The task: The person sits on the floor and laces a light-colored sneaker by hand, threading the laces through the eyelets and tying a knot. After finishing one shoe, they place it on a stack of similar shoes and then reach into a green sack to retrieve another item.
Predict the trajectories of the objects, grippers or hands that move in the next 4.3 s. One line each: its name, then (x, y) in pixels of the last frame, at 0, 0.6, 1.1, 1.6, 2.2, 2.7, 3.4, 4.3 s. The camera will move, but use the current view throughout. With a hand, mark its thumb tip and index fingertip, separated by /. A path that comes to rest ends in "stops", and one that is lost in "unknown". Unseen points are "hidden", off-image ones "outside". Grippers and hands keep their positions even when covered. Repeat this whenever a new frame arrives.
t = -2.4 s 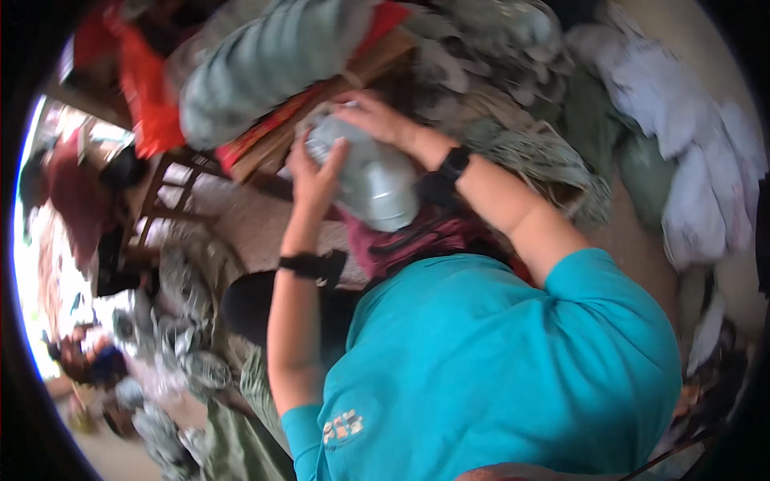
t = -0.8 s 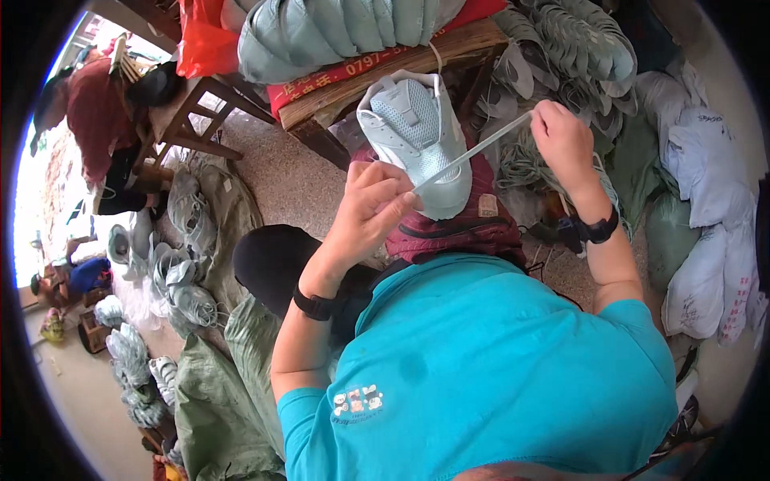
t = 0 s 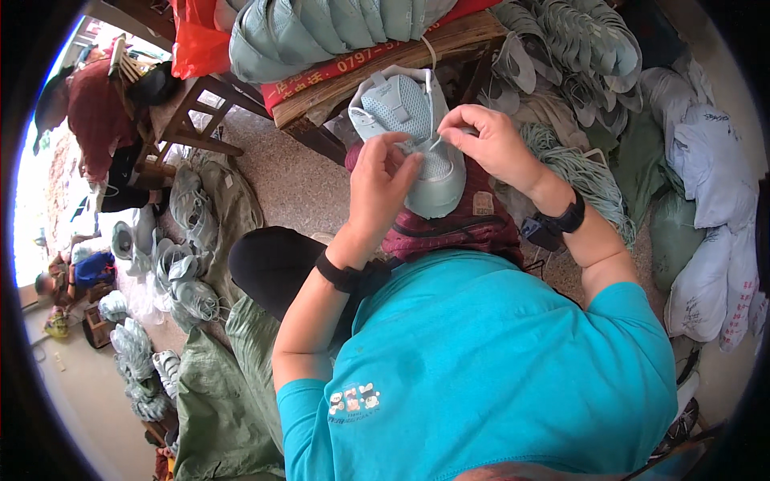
light blue shoelace: (436, 142) (430, 140) (425, 146) (424, 145) (388, 146) (408, 146) (426, 140) (426, 138)
left hand: (413, 156)/(406, 144) (423, 164)/(417, 144) (423, 165)/(413, 146) (422, 164)/(411, 148) (226, 187)/(217, 183) (184, 227)/(186, 218) (396, 159)/(400, 166) (408, 160)/(398, 160)
right hand: (448, 134)/(446, 131) (440, 139)/(446, 131) (432, 145)/(433, 139) (429, 140)/(431, 135) (461, 143)/(463, 139) (532, 122)/(527, 125) (555, 140)/(548, 141) (456, 131)/(451, 140)

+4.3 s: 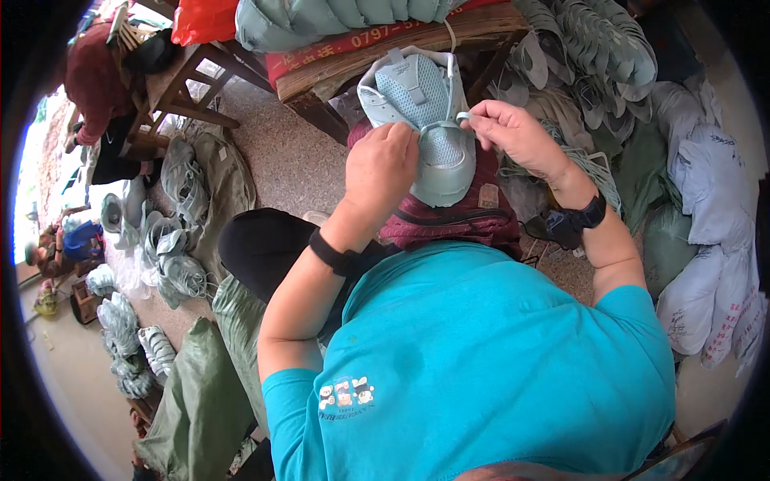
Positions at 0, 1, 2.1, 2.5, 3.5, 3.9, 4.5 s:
light blue sneaker upper: (425, 127) (426, 125) (428, 120) (431, 125) (419, 134) (419, 133) (410, 134)
light blue shoelace: (438, 124) (438, 125) (455, 122) (452, 122) (412, 95) (423, 122) (489, 175)
left hand: (417, 144)/(407, 143) (416, 123)/(404, 125) (446, 127)/(437, 120) (433, 110)/(427, 110) (396, 77)/(400, 73) (398, 86)/(415, 74) (481, 243)/(469, 278)
right hand: (471, 120)/(464, 129) (462, 121)/(458, 125) (469, 123)/(463, 103) (456, 114)/(467, 108) (410, 91)/(409, 85) (407, 85)/(404, 82) unknown

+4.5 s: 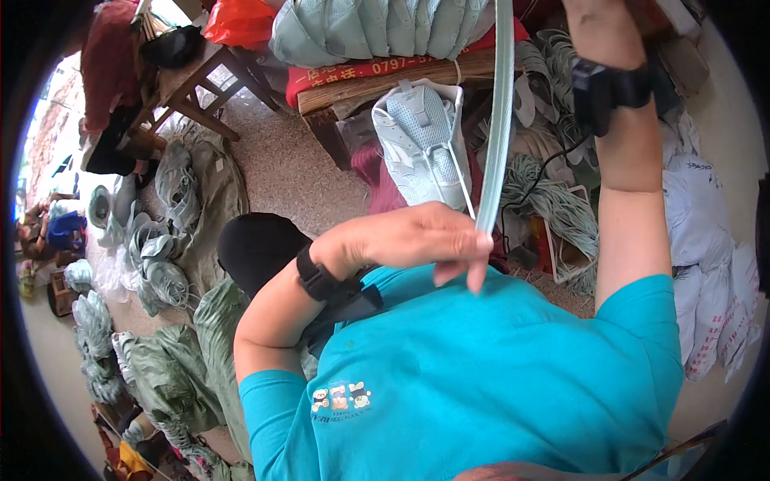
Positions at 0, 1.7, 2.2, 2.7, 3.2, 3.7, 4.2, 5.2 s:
light blue shoelace: (491, 186) (393, 119) (408, 129) (427, 141) stops
left hand: (487, 240)/(473, 278) (229, 51)/(268, 81) (196, 133)/(203, 133) (144, 222)/(143, 218) (344, 140)/(357, 139) (391, 153)/(401, 165) (402, 148)/(404, 163) (402, 148)/(393, 146)

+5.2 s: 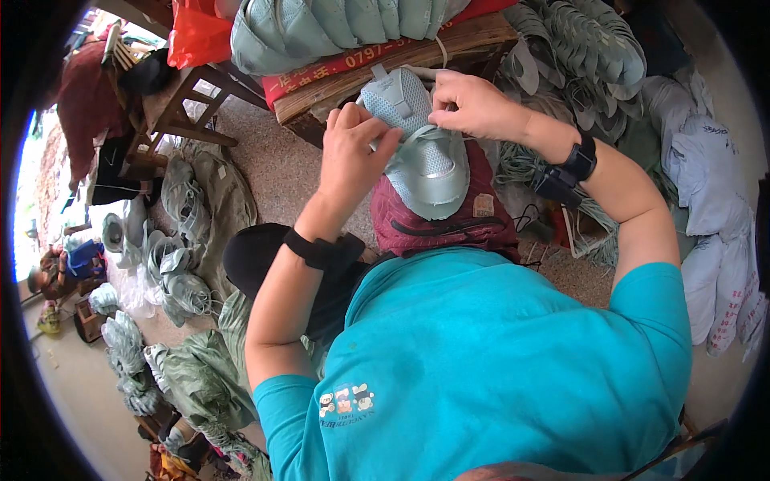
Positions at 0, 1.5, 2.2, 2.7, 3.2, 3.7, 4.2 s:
left hand: (395, 141)/(385, 139) (217, 141)/(218, 150) (262, 139)/(274, 132) (193, 188)/(198, 179) (296, 141)/(308, 136) (376, 145)/(390, 151) (383, 146)/(392, 159)
right hand: (430, 118)/(441, 115) outside (452, 122)/(443, 117) (450, 126)/(446, 121) (456, 98)/(451, 89) (450, 112)/(452, 115) (453, 107)/(463, 105)

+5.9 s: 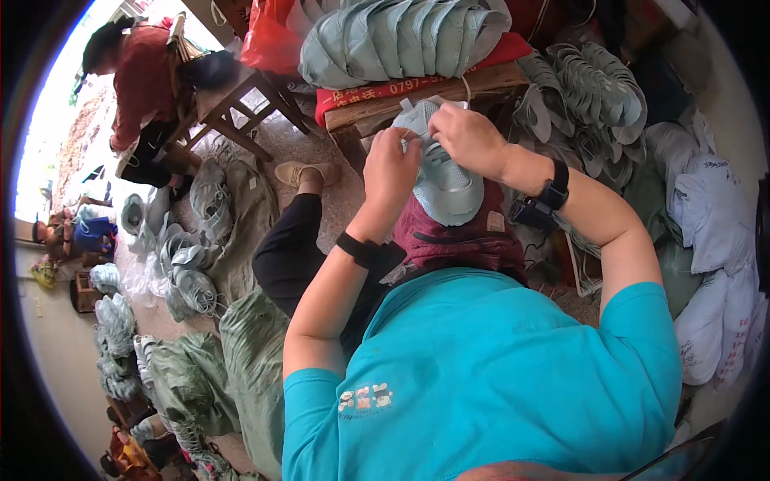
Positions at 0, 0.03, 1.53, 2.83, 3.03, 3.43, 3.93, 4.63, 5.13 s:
light blue shoelace: (438, 159) (438, 159) (414, 164) (437, 162) (439, 163) (438, 156) stops
left hand: (415, 143)/(405, 137) (416, 143)/(407, 136) (372, 160)/(377, 151) (420, 144)/(415, 143) (427, 146)/(425, 143) (425, 140)/(417, 137) (384, 164)/(383, 157) (407, 154)/(407, 150) (416, 161)/(417, 151)
right hand: (442, 133)/(440, 129) (441, 134)/(439, 129) (398, 139)/(394, 132) (449, 142)/(449, 136) (448, 139)/(446, 138) (446, 134)/(459, 135) (567, 90)/(571, 90) (455, 136)/(454, 125) (454, 120)/(457, 120)

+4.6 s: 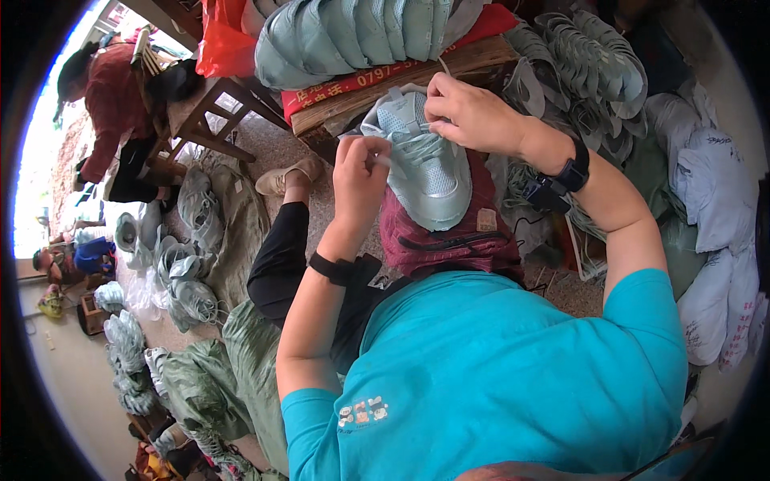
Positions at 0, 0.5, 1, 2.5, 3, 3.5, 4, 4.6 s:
left hand: (383, 151)/(382, 147) (393, 158)/(393, 147) (391, 155)/(388, 149) (228, 210)/(230, 204) (330, 149)/(331, 143) (380, 151)/(377, 157) (372, 149)/(363, 153) (395, 137)/(383, 128)
right hand: (435, 126)/(433, 114) (432, 109)/(436, 108) (427, 117)/(427, 114) (546, 108)/(537, 109) (477, 107)/(470, 95) (455, 139)/(459, 132) (480, 115)/(478, 111) (434, 128)/(435, 117)

